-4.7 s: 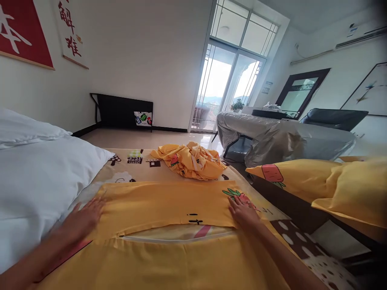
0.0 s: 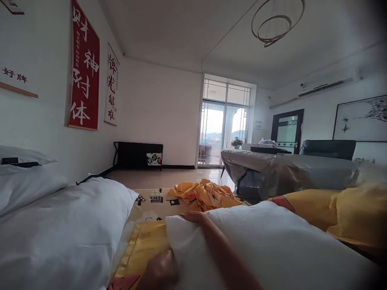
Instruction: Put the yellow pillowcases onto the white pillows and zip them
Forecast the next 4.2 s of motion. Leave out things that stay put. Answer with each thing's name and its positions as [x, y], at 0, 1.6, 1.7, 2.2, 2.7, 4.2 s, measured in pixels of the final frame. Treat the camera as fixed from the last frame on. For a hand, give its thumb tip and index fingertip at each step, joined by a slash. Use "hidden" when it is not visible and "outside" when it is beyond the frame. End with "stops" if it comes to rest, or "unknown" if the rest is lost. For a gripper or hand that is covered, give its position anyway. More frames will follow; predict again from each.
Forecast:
white pillow: [266, 246] [269, 270] [266, 268] [256, 272] [255, 284] [247, 253]
left hand: [177, 275]/[180, 258] [166, 231]/[168, 223] [169, 231]/[167, 212] [183, 236]/[181, 241] [174, 229]/[175, 230] [187, 241]/[185, 235]

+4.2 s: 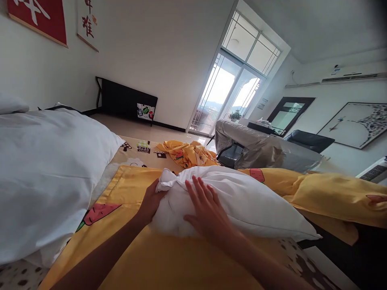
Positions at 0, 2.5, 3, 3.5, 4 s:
yellow carrot-print pillowcase: [163, 250] [183, 225] [171, 227] [168, 232] [171, 243]
white pillow: [227, 205] [261, 187] [246, 200] [230, 190] [237, 199]
left hand: [171, 188]/[170, 182] [168, 190]/[174, 191] [172, 183]/[167, 184] [170, 179]/[169, 181] [163, 184]/[166, 181]
right hand: [187, 212]/[187, 181] [232, 165]/[235, 169] [179, 195]/[178, 192] [162, 193]/[162, 187] [172, 194]/[171, 188]

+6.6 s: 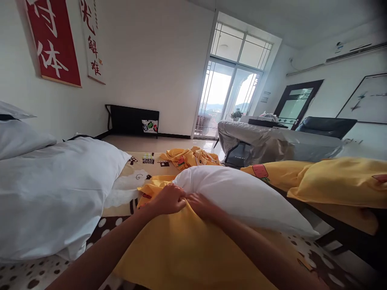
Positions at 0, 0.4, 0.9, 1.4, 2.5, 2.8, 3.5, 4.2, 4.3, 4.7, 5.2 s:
yellow carrot-print pillowcase: [181, 242] [170, 245] [161, 233] [159, 228] [167, 231] [169, 229] [165, 225] [170, 225] [171, 229] [178, 239] [178, 230]
white pillow: [239, 200] [242, 210] [244, 213] [243, 210] [245, 213] [246, 214] [245, 211] [251, 220] [251, 217] [251, 216] [248, 220]
left hand: [181, 206]/[178, 210] [175, 226]/[172, 228] [176, 196]/[171, 198] [178, 192]/[174, 193] [191, 178]/[192, 177] [181, 183]/[183, 181] [180, 189]/[179, 186] [188, 195]/[190, 190] [188, 202]/[192, 197] [196, 223]/[184, 223] [177, 225]/[181, 220]
right hand: [188, 208]/[185, 209] [181, 192]/[176, 180] [180, 200]/[183, 201] [174, 205]/[175, 207] unknown

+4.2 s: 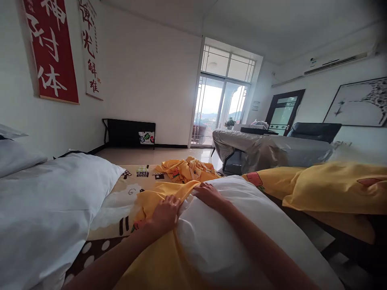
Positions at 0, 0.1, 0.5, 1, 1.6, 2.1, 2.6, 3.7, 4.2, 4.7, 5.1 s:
yellow carrot-print pillowcase: [160, 246] [160, 251] [168, 263] [166, 252] [164, 241] [171, 223] [159, 227] [169, 212] [165, 214] [158, 214] [161, 217]
white pillow: [248, 234] [248, 230] [248, 229] [245, 234] [240, 224] stops
left hand: [179, 210]/[181, 205] [178, 218]/[183, 212] [186, 242]/[175, 243] [165, 246]/[170, 239] [158, 219]/[157, 214] [145, 202]/[147, 203] [132, 213]/[131, 215] unknown
right hand: [196, 196]/[193, 193] [199, 202]/[193, 195] [197, 236]/[188, 232] [184, 248]/[181, 238] [192, 255]/[175, 226] [211, 225]/[218, 233] [150, 212]/[152, 220] [139, 206]/[140, 213] [135, 225]/[134, 229] [139, 211]/[137, 219] [142, 215]/[145, 222]

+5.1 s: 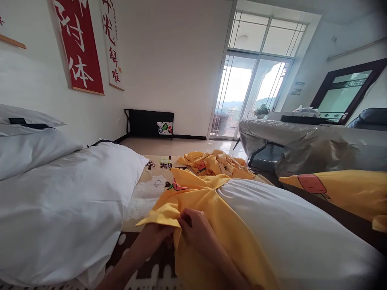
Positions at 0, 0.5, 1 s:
left hand: [179, 226]/[175, 228] [177, 219]/[179, 223] [175, 218]/[179, 214]
right hand: [179, 219]/[182, 228] [183, 209]/[182, 217] [178, 227]/[179, 234]

